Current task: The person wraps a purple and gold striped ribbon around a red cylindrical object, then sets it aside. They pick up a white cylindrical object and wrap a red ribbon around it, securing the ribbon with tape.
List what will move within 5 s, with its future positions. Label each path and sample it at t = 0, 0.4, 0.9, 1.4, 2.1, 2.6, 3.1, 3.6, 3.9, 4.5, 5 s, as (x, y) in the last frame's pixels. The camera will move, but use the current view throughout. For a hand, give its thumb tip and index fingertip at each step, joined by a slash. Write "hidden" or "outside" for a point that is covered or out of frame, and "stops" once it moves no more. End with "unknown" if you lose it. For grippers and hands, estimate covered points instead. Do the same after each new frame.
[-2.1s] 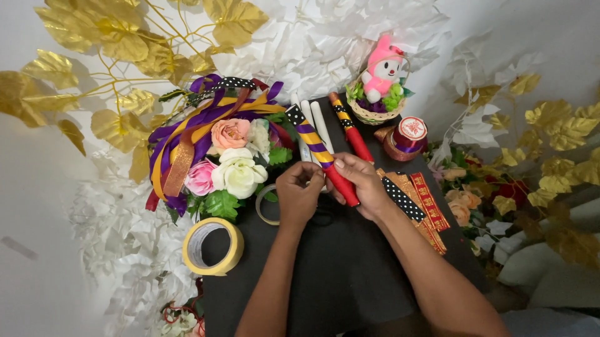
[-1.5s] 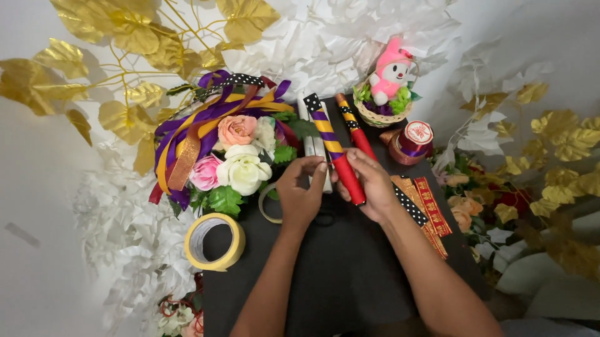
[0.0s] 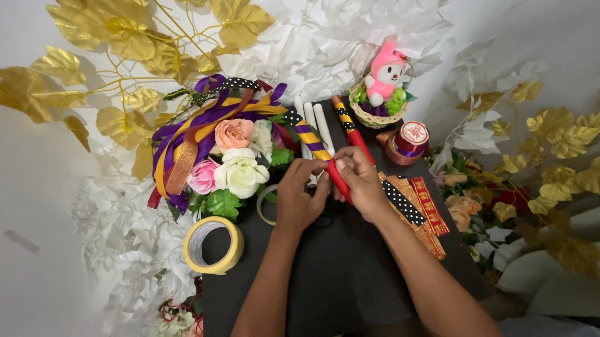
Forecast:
red tube with purple and gold stripes: (322, 157) (324, 155) (318, 158) (318, 153) (327, 152) (323, 156) (324, 157) (327, 150) (331, 151) (323, 155) (338, 148)
left hand: (327, 173)/(329, 165) (326, 172)/(328, 162) (326, 174)/(328, 166) (329, 172)/(322, 163) (323, 168)/(324, 167) (322, 169)/(322, 175) (324, 169)/(323, 177) (330, 168)/(329, 162) (332, 170)/(330, 164) (330, 171)/(329, 166) (309, 166)/(311, 150)
right hand: (339, 161)/(334, 156) (337, 165)/(334, 157) (338, 165)/(334, 161) (342, 162)/(337, 155) (337, 164)/(330, 156) (340, 161)/(327, 156) (341, 161)/(328, 157) (342, 158)/(335, 160) (341, 159)/(334, 162) (339, 160)/(335, 164) (353, 157)/(340, 160)

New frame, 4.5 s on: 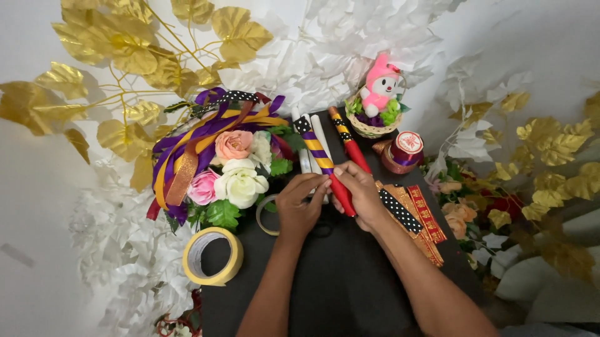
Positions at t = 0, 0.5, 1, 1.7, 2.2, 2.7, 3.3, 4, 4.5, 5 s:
red tube with purple and gold stripes: (325, 166) (338, 158) (350, 146) (333, 144) (334, 148) (338, 144) stops
white paper tube: (322, 139) (322, 139) (322, 139) (322, 139) (322, 139) (322, 139) (336, 154) (379, 176) (393, 267) (353, 275)
left hand: (328, 180)/(328, 176) (308, 176)/(310, 160) (302, 175)/(303, 163) (301, 176)/(302, 163) (301, 175)/(302, 162) (301, 176)/(302, 163) (300, 175)/(302, 162) (332, 188)/(326, 166) (295, 180)/(319, 176) (283, 207)/(292, 192)
right hand: (337, 170)/(333, 174) (350, 166)/(337, 170) (351, 167)/(364, 152) (333, 164)/(344, 155) (340, 184)/(353, 172) (344, 173)/(354, 167) (325, 185)/(332, 172) (360, 203)/(362, 200) (353, 259)/(352, 254) (345, 272)/(339, 276)

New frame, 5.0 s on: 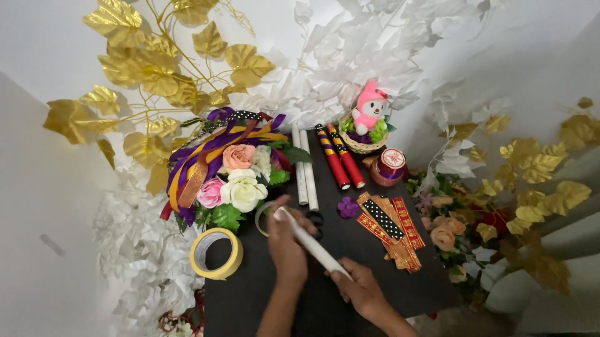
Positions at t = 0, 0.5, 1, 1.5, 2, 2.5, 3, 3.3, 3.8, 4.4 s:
white paper tube: (315, 247) (323, 240) (337, 241) (345, 240) (341, 238) (343, 240) (351, 238) (338, 241) stops
copper glitter ribbon: (192, 183) (192, 183) (192, 183) (192, 188) (191, 193) hidden hidden hidden (219, 124) (221, 126)
left hand: (279, 210)/(288, 198) (328, 240)/(334, 237) (299, 220)/(300, 212) (203, 151)/(192, 169) (188, 151)/(193, 158) (197, 152)/(204, 157) (323, 254)/(323, 265) (316, 262)/(316, 276) (208, 105)/(224, 95) (199, 122)/(202, 110)
right hand: (334, 272)/(329, 276) (337, 269)/(325, 256) (342, 263)/(336, 250) (347, 255)/(340, 247) (344, 254)/(337, 244) (344, 253)/(339, 246) (330, 264)/(332, 234) (325, 265)/(325, 260) stops

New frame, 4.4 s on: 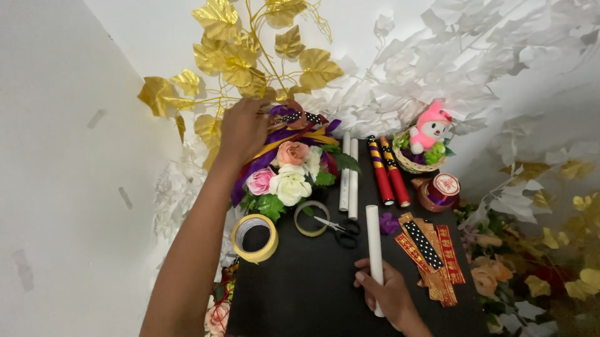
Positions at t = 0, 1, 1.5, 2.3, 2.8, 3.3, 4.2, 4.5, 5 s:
white paper tube: (376, 258) (376, 250) (394, 236) (458, 187) (480, 173) (389, 216) (337, 296) (369, 261) (370, 254)
dark red ribbon: hidden (326, 168) (364, 213) (361, 266) (365, 268) (362, 297) (344, 326) (347, 320) (349, 316)
left hand: (265, 115)/(269, 104) (329, 205)/(329, 215) (365, 269)/(365, 272) (298, 323)/(305, 325) outside (293, 316)/(304, 320) (349, 269)/(352, 276) (333, 260)/(337, 258) (347, 268)/(351, 271)
right hand: (360, 273)/(357, 266) (358, 262)/(356, 256) (372, 246)/(370, 239) (422, 197)/(425, 194) (438, 184)/(443, 182) (374, 254)/(373, 249) (346, 309)/(353, 307) (357, 286)/(352, 277) (370, 266)/(357, 247)

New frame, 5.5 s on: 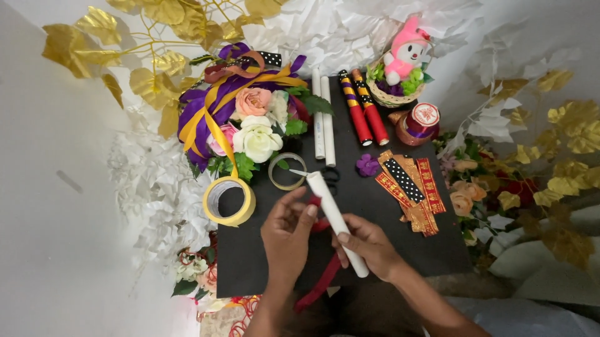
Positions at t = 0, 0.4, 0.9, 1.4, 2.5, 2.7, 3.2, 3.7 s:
white paper tube: (338, 225) (361, 201) (366, 198) (362, 200) (364, 194) stops
dark red ribbon: (328, 271) (336, 258) stops
thin yellowish tape roll: (287, 171) (287, 171) (286, 170) (287, 182) (303, 185) (304, 187) (300, 202) (293, 209)
left hand: (312, 208)/(307, 192) (307, 233)/(309, 227) (299, 190)/(295, 182) (297, 194)/(296, 193) (313, 205)/(312, 203) (316, 206)/(312, 202) (314, 208)/(312, 203) (307, 210)/(307, 209)
right hand: (339, 235)/(329, 224) (361, 214)/(368, 196) (360, 212)/(372, 192) (343, 197)/(350, 177) (323, 187)/(322, 179) (323, 184)/(323, 181) (325, 189)/(323, 191) (321, 193)/(321, 195)

